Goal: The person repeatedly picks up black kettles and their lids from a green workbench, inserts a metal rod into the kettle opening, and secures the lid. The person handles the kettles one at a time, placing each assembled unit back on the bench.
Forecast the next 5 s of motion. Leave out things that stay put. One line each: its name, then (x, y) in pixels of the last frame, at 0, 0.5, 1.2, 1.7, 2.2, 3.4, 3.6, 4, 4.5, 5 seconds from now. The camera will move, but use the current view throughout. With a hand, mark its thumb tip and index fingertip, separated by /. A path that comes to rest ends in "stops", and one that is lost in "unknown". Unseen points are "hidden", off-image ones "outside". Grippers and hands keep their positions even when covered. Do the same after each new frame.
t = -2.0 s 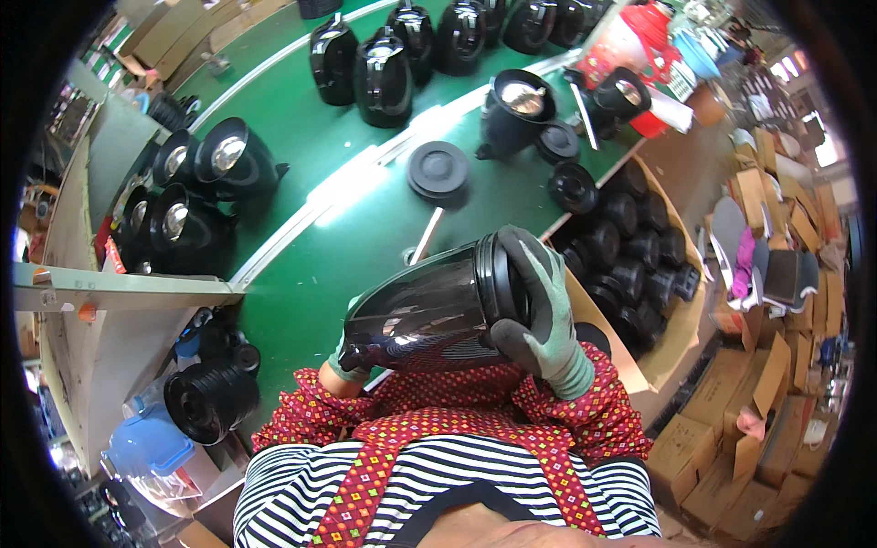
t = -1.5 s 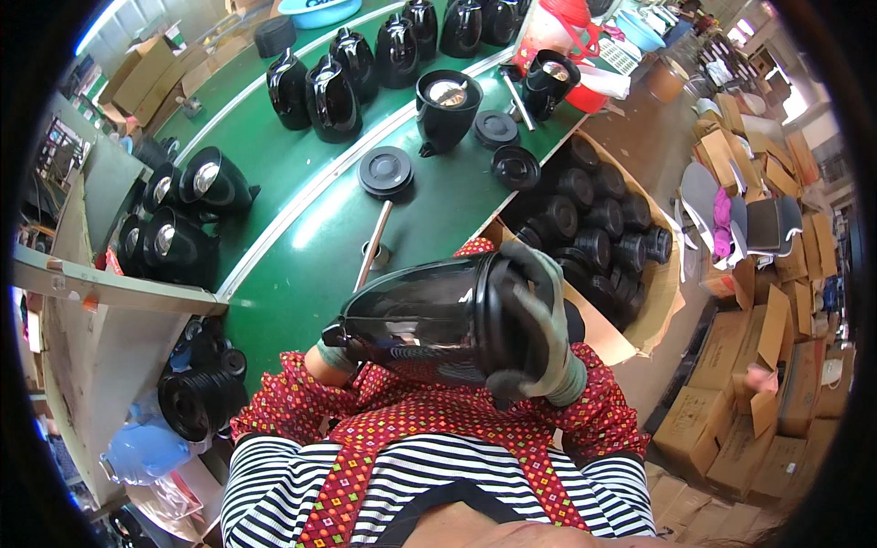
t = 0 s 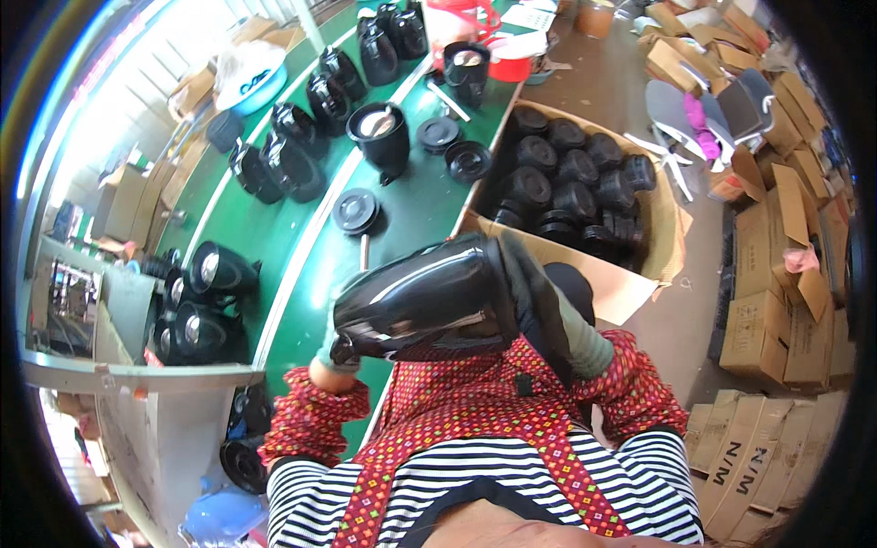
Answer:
black kettle: (418, 304) (435, 307) (430, 361) (412, 375) (401, 358) (396, 347) (503, 324) (509, 367) (504, 316) (504, 316)
round black lid: (504, 288) (508, 291) (462, 365) (475, 418) hidden hidden (557, 277) (504, 317) (504, 285) (504, 285)
metal T-handle rod tool: (364, 256) (364, 256) (364, 256) (364, 256) (364, 256) (364, 256) (364, 256) (374, 282) (447, 239) (490, 243)
left hand: (400, 315)/(397, 273) (402, 285)/(437, 268) (408, 317)/(419, 311) (357, 340)/(375, 336) (354, 334)/(344, 330) (425, 385)/(381, 343) (472, 418)/(443, 374) (383, 315)/(353, 272) (425, 288)/(419, 254) (547, 313)/(561, 280)
right hand: (528, 277)/(483, 261) (502, 348)/(490, 254) (466, 380)/(425, 345) (483, 437)/(433, 364) (449, 374)/(433, 313) (501, 341)/(502, 279) (576, 274)/(544, 267) (501, 325)/(510, 302) (492, 262)/(469, 227) (485, 270)/(473, 267)

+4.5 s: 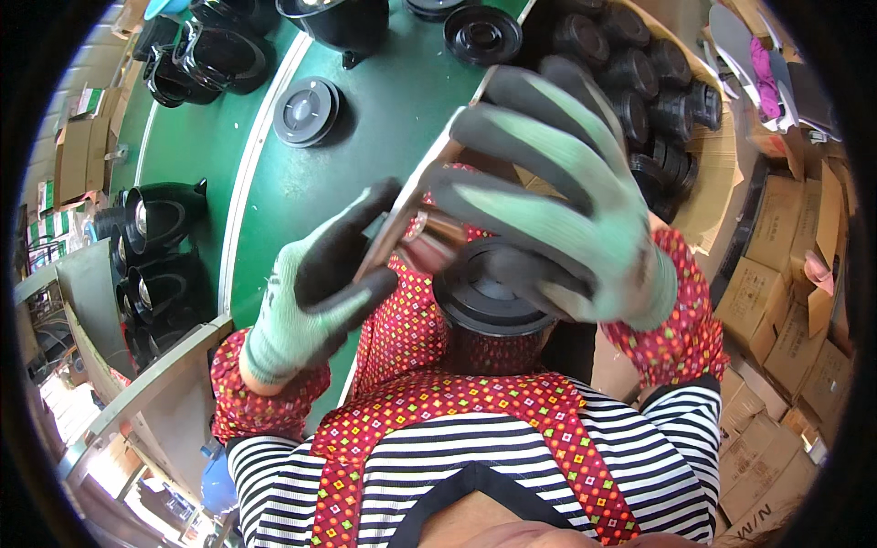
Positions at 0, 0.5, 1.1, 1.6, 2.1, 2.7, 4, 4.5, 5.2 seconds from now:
black kettle: (496, 342) (496, 342) (496, 342) (496, 342) (496, 342) (496, 342) (190, 157) (202, 104) (202, 104)
black kettle: (162, 216) (162, 216) (162, 216) (162, 216) (162, 216) (162, 216) (162, 216) (152, 209) (213, 237)
metal T-handle rod tool: (422, 205) (502, 214) (492, 275) (519, 233) (506, 253) (516, 244) (277, 286) stops
left hand: (389, 275)/(381, 195) (574, 356)/(607, 300) (578, 408)/(600, 357) (396, 326)/(468, 332) (484, 298)/(475, 231) (477, 256)/(491, 226) (226, 185)/(237, 176) (202, 151)/(158, 169) (257, 297)/(228, 293)
right hand: (500, 247)/(464, 184) (486, 220)/(468, 208) (468, 260)/(442, 257) (528, 302)/(515, 227) (512, 299)/(512, 233) (495, 290)/(544, 242) (382, 165)/(381, 151) (393, 199)/(392, 178) (240, 227)/(267, 183)

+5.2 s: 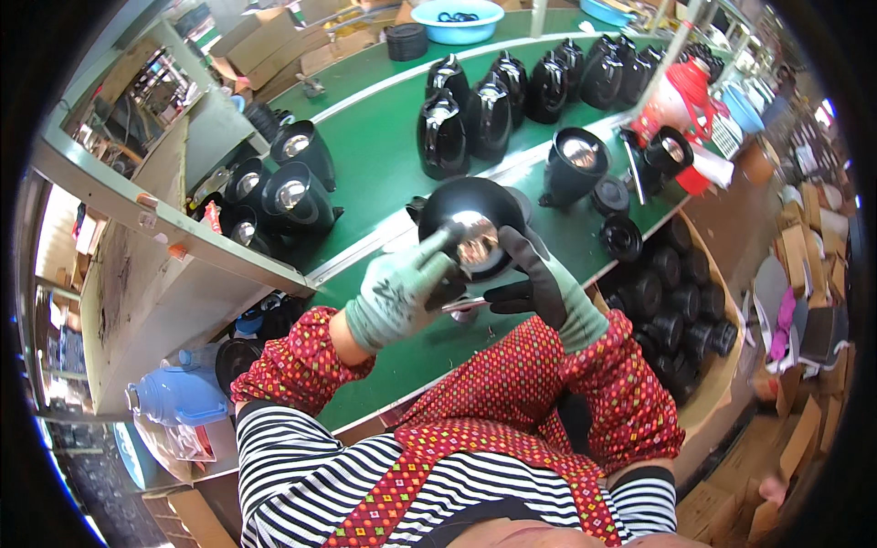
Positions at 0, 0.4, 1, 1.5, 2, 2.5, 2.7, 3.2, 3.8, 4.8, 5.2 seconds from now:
black kettle: (470, 230) (558, 333) (415, 302) (439, 309) (502, 349) (532, 362) (552, 359) (533, 360) (550, 375) (560, 366) (564, 352)
round black lid: (518, 205) (518, 205) (506, 216) (543, 252) (584, 358) (614, 400) (635, 390) (618, 395) (629, 409) (630, 402) (622, 374)
left hand: (451, 290)/(450, 269) (467, 307)/(470, 266) (425, 321)/(436, 289) (421, 294)/(446, 290) (475, 334)/(502, 320) (505, 339)/(527, 313) (514, 360)/(528, 311) (503, 354)/(515, 317) (511, 354)/(514, 319) (516, 343)/(533, 319) (523, 310)/(534, 290)
right hand: (511, 245)/(506, 235) (607, 338)/(570, 310) (490, 234)/(501, 191) (528, 263)/(550, 219) (565, 394)/(596, 309) (575, 450)/(641, 364) (608, 438)/(656, 346) (574, 440)/(640, 356) (639, 426)/(649, 344) (632, 450)/(658, 357) (645, 383)/(622, 333)

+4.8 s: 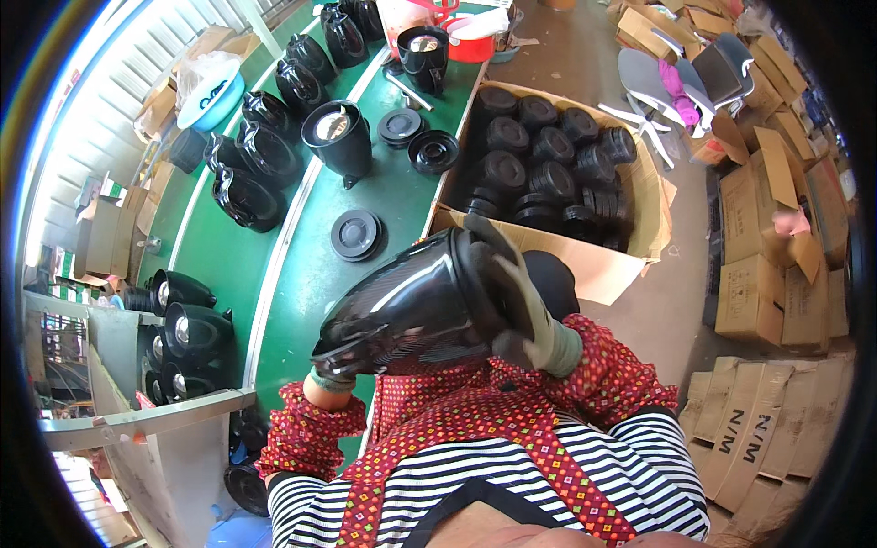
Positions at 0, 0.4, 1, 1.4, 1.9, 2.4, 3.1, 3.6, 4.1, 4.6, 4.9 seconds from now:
black kettle: (404, 310) (405, 295) (381, 338) (412, 306) (384, 321) (412, 315) (403, 316) (489, 332) (476, 352) (502, 288) (502, 288)
round black lid: (486, 290) (492, 265) (449, 315) (498, 285) hidden hidden hidden (491, 290) (465, 308) (470, 291) (470, 291)
metal T-handle rod tool: (310, 311) (310, 311) (310, 311) (310, 311) (310, 311) (310, 311) (310, 311) (310, 311) (351, 307) (452, 221) (467, 228)
left hand: (370, 318)/(380, 286) (348, 290)/(352, 266) (381, 312)/(397, 282) (348, 308)/(356, 288) (368, 304)/(358, 273) (437, 364)/(420, 311) (443, 349)/(389, 281) (488, 409)/(516, 382) (348, 336)/(334, 301) (431, 240)/(420, 207) (553, 314)/(563, 269)
right hand: (515, 337)/(480, 229) (505, 257)/(463, 231) (461, 391)/(413, 341) (500, 253)/(469, 230) (432, 391)/(389, 305) (464, 351)/(422, 308) (460, 255)/(447, 223) (487, 265)/(490, 269) (490, 301)/(481, 299) (449, 248)/(428, 240) (461, 256)/(450, 264)

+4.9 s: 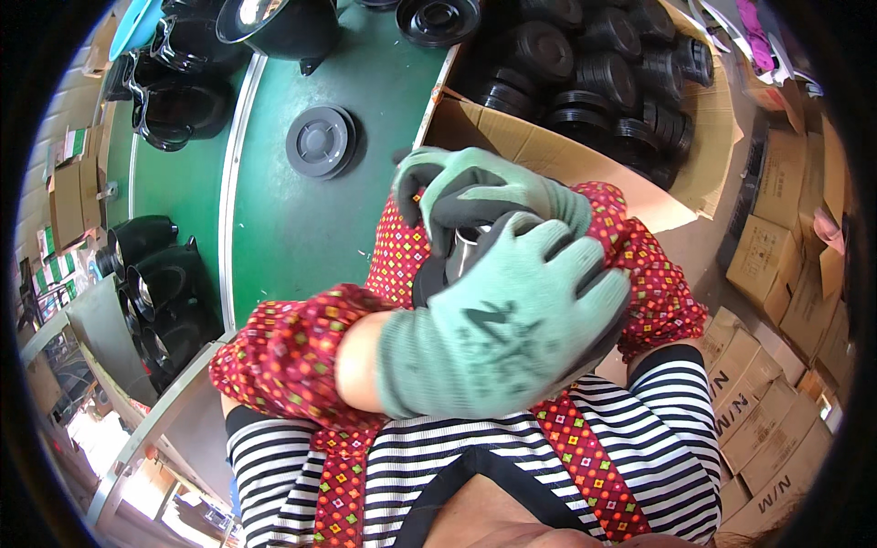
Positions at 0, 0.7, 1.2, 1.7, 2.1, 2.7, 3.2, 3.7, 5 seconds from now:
black kettle: (519, 329) (519, 329) (519, 329) (519, 329) (519, 329) (482, 318) (217, 293) (151, 148) (134, 161)
black kettle: (164, 281) (164, 281) (164, 281) (164, 281) (164, 281) (164, 281) (164, 281) (164, 281) (269, 273)
round black lid: (436, 281) (436, 281) (436, 281) (436, 281) (436, 281) (485, 238) hidden hidden hidden
metal T-handle rod tool: (466, 244) (489, 278) (459, 266) (474, 252) (471, 241) (314, 289) (295, 307) stops
left hand: (584, 343)/(614, 279) (442, 413)/(497, 345) (456, 285)/(431, 168) (448, 249)/(460, 209) (441, 206)/(434, 174) (328, 301)/(285, 287) (233, 343)/(252, 309) (148, 152)/(154, 153) (309, 362)/(278, 355)
right hand: (456, 229)/(439, 224) (472, 235)/(456, 194) (459, 250)/(463, 218) (488, 260)/(491, 197) (522, 246)/(485, 185) (527, 265)/(531, 216) (356, 185)/(344, 175) (380, 263)/(356, 238) (262, 279)/(279, 261)

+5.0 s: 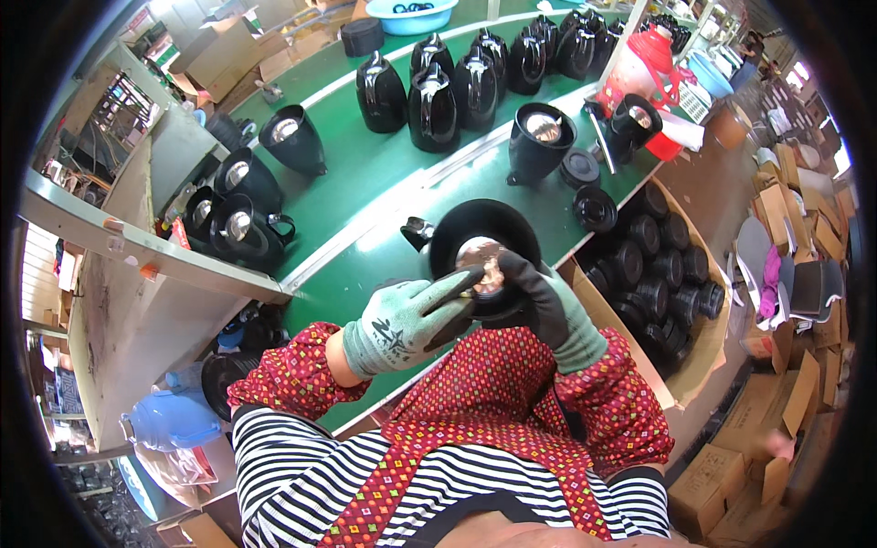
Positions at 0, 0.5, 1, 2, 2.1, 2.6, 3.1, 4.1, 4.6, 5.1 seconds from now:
black kettle: (482, 258) (473, 344) (400, 307) (495, 352) (490, 352) (517, 334) (508, 344) (519, 345) (517, 343) (506, 320)
round black lid: (503, 229) (503, 229) (492, 234) (585, 374) (576, 385) (608, 346) (613, 373) (611, 359) (626, 376) (629, 367)
left hand: (453, 330)/(465, 301) (457, 341)/(473, 282) (390, 295)/(410, 282) (480, 347)/(502, 315) (479, 347)/(504, 327) (481, 325)/(474, 282) (475, 324)/(501, 303) (488, 340)/(490, 300) (484, 323)/(480, 287) (463, 327)/(469, 282)
right hand: (510, 254)/(484, 259) (557, 333)/(495, 302) (480, 259)/(481, 213) (545, 433)/(586, 350) (545, 441)/(581, 376) (627, 355)/(611, 292) (566, 435)/(624, 336) (610, 366)/(610, 312) (610, 405)/(643, 332) (601, 407)/(645, 320)

